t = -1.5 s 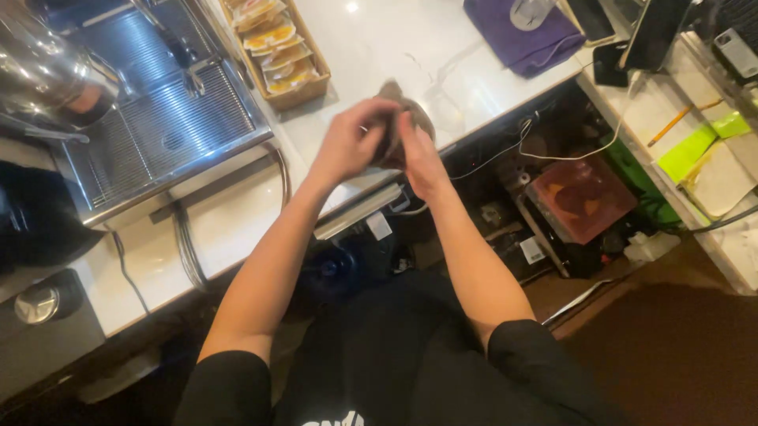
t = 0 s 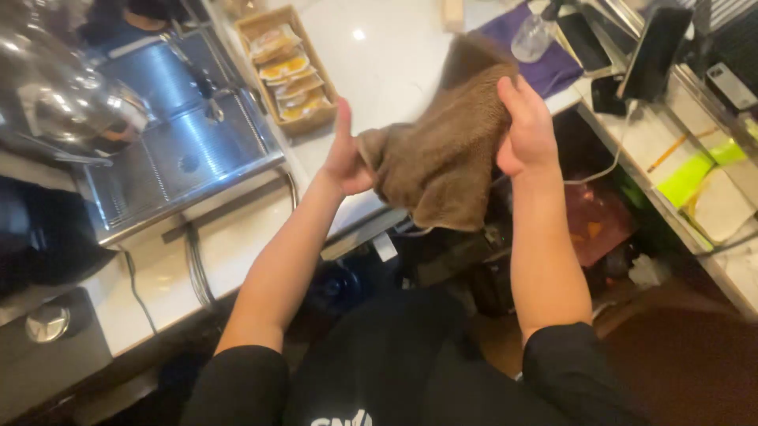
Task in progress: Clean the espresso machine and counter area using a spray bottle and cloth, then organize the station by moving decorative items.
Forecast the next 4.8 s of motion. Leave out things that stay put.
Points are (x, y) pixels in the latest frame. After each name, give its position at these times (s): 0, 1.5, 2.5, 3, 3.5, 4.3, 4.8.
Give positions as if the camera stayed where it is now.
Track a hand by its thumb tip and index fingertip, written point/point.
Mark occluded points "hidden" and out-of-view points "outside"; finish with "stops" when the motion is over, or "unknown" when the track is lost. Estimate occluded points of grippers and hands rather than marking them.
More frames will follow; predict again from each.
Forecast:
brown cloth: (441, 142) (419, 128) (381, 38) (438, 119) (346, 191) (317, 199) (266, 269)
left hand: (337, 103)/(392, 141) (410, 156)/(400, 123) (399, 55)/(380, 35) (447, 155)/(438, 120) (376, 243)/(341, 198) (300, 237)/(310, 200) (214, 304)/(220, 275)
right hand: (503, 80)/(490, 68) (468, 137)/(476, 111) (395, 14)/outside (463, 110)/(474, 90) (357, 176)/(349, 158) (337, 177)/(321, 161) (293, 244)/(286, 236)

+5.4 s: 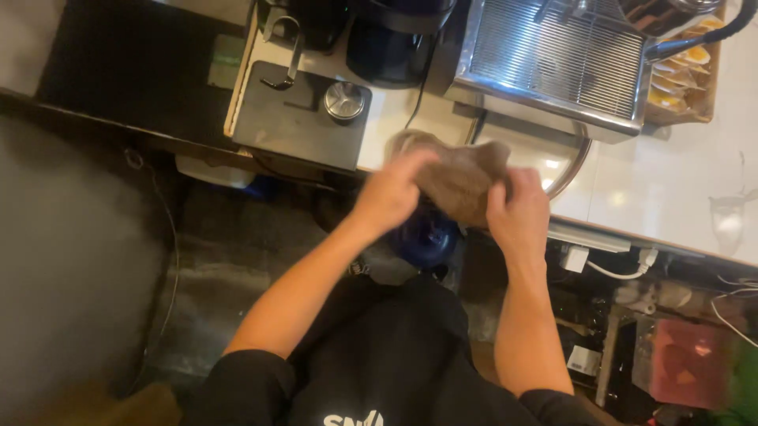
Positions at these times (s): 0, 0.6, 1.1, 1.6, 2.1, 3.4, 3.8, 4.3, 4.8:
brown cloth: (456, 178) (423, 186) (427, 201) (453, 142) (525, 159) (555, 79) (529, 76) (571, 21) (566, 83)
left hand: (404, 183)/(435, 159) (401, 182)/(419, 159) (404, 201)/(422, 179) (436, 182)/(461, 154) (491, 192)/(519, 171) (547, 76)/(542, 31) (489, 101)/(508, 75) (496, 42)/(534, 4) (550, 111)/(552, 70)
right hand: (497, 188)/(498, 179) (457, 171)/(449, 162) (457, 180)/(448, 174) (466, 164)/(459, 151) (529, 178)/(527, 155) (578, 78)/(607, 48) (548, 89)/(547, 78) (605, 47)/(602, 31) (581, 90)/(605, 71)

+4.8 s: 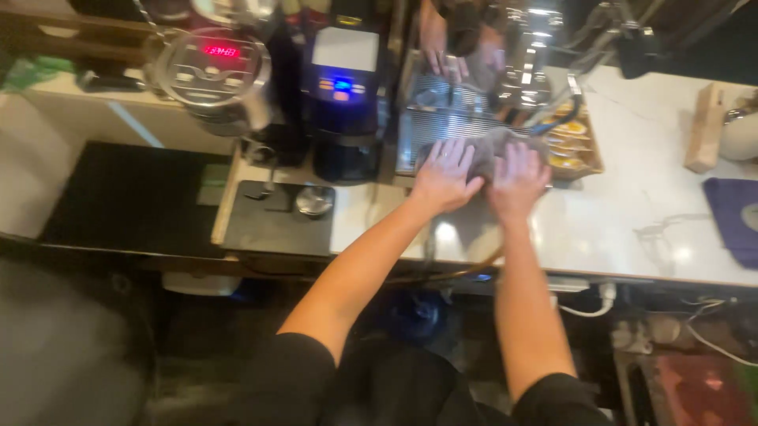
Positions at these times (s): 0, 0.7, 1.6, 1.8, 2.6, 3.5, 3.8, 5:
brown cloth: (483, 163) (531, 81) (535, 95) (530, 93) (524, 112) (559, 169) (539, 206) (534, 161)
left hand: (476, 184)/(469, 156) (525, 100)/(513, 65) (531, 103)/(520, 74) (540, 105)/(542, 88) (531, 139)/(533, 110) (512, 171)/(540, 151) (512, 190)/(519, 178) (471, 194)/(473, 199)
right hand: (497, 166)/(509, 151) (565, 94)/(568, 68) (555, 103)/(559, 76) (551, 112)/(556, 90) (531, 125)/(547, 97) (604, 190)/(586, 170) (569, 215)/(558, 201) (560, 148)/(540, 133)

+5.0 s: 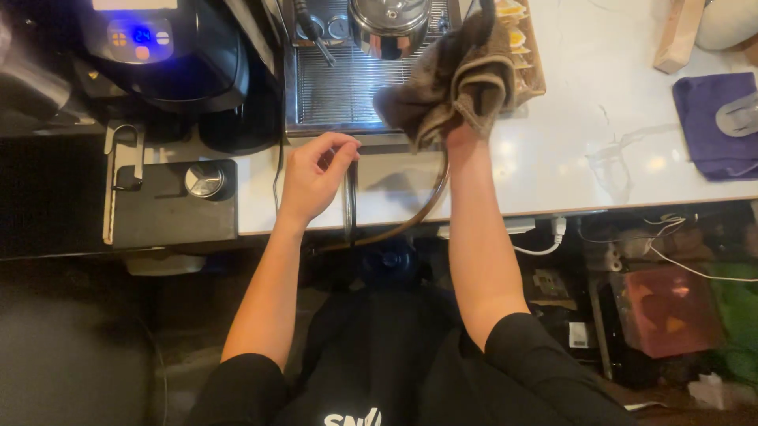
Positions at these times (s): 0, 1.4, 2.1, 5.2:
brown cloth: (452, 85) (502, 64) outside outside
left hand: (352, 146)/(359, 151) (457, 89)/(459, 69) (447, 121)/(452, 110) outside
right hand: (480, 64)/(457, 46) (506, 55)/(461, 47) outside outside

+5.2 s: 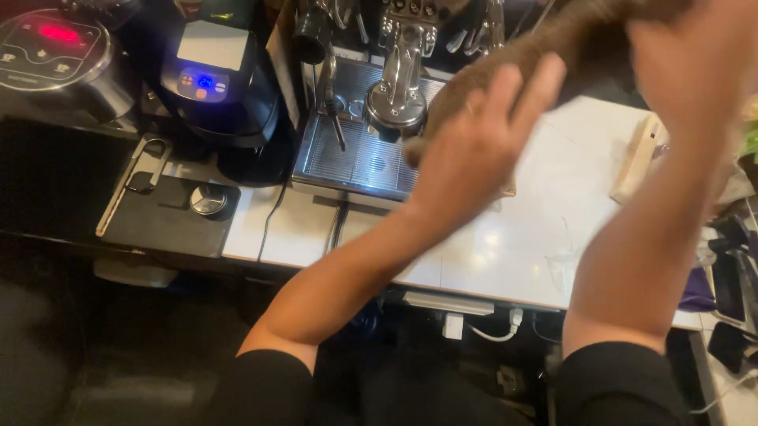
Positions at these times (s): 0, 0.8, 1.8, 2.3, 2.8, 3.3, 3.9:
brown cloth: (557, 62) (511, 135) (574, 76) (533, 92) (540, 190) (404, 219) (395, 189)
left hand: (487, 118)/(550, 64) (457, 95)/(463, 101) (481, 164)/(496, 139) (496, 104)/(507, 97) (488, 209)/(505, 202) (360, 193)/(369, 186) (340, 208)/(349, 204)
right hand: (652, 32)/(658, 14) (561, 128)/(551, 110) (668, 86)/(661, 60) (593, 77)/(569, 57) (539, 186)/(573, 166) (471, 214)/(470, 217) (479, 217)/(471, 192)

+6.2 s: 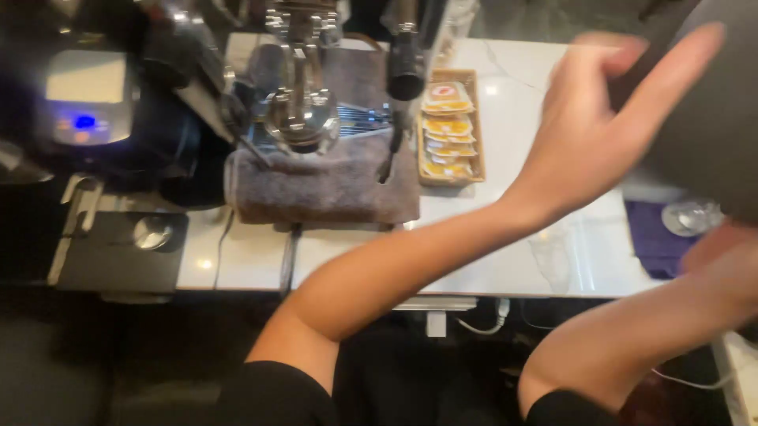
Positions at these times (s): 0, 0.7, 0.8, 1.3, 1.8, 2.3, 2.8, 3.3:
brown cloth: (322, 183) (322, 183) (322, 183) (318, 182) (326, 185) (320, 194) (302, 202) (293, 216)
black cylindrical box with slotted lid: (701, 112) (562, 221) stops
left hand: (674, 74)/(634, 62) (523, 213)/(517, 191) (470, 244)/(470, 215) (284, 195)/(279, 172) (287, 198)/(284, 182) (286, 198)/(283, 185) (286, 203)/(280, 186) (282, 211)/(273, 177)

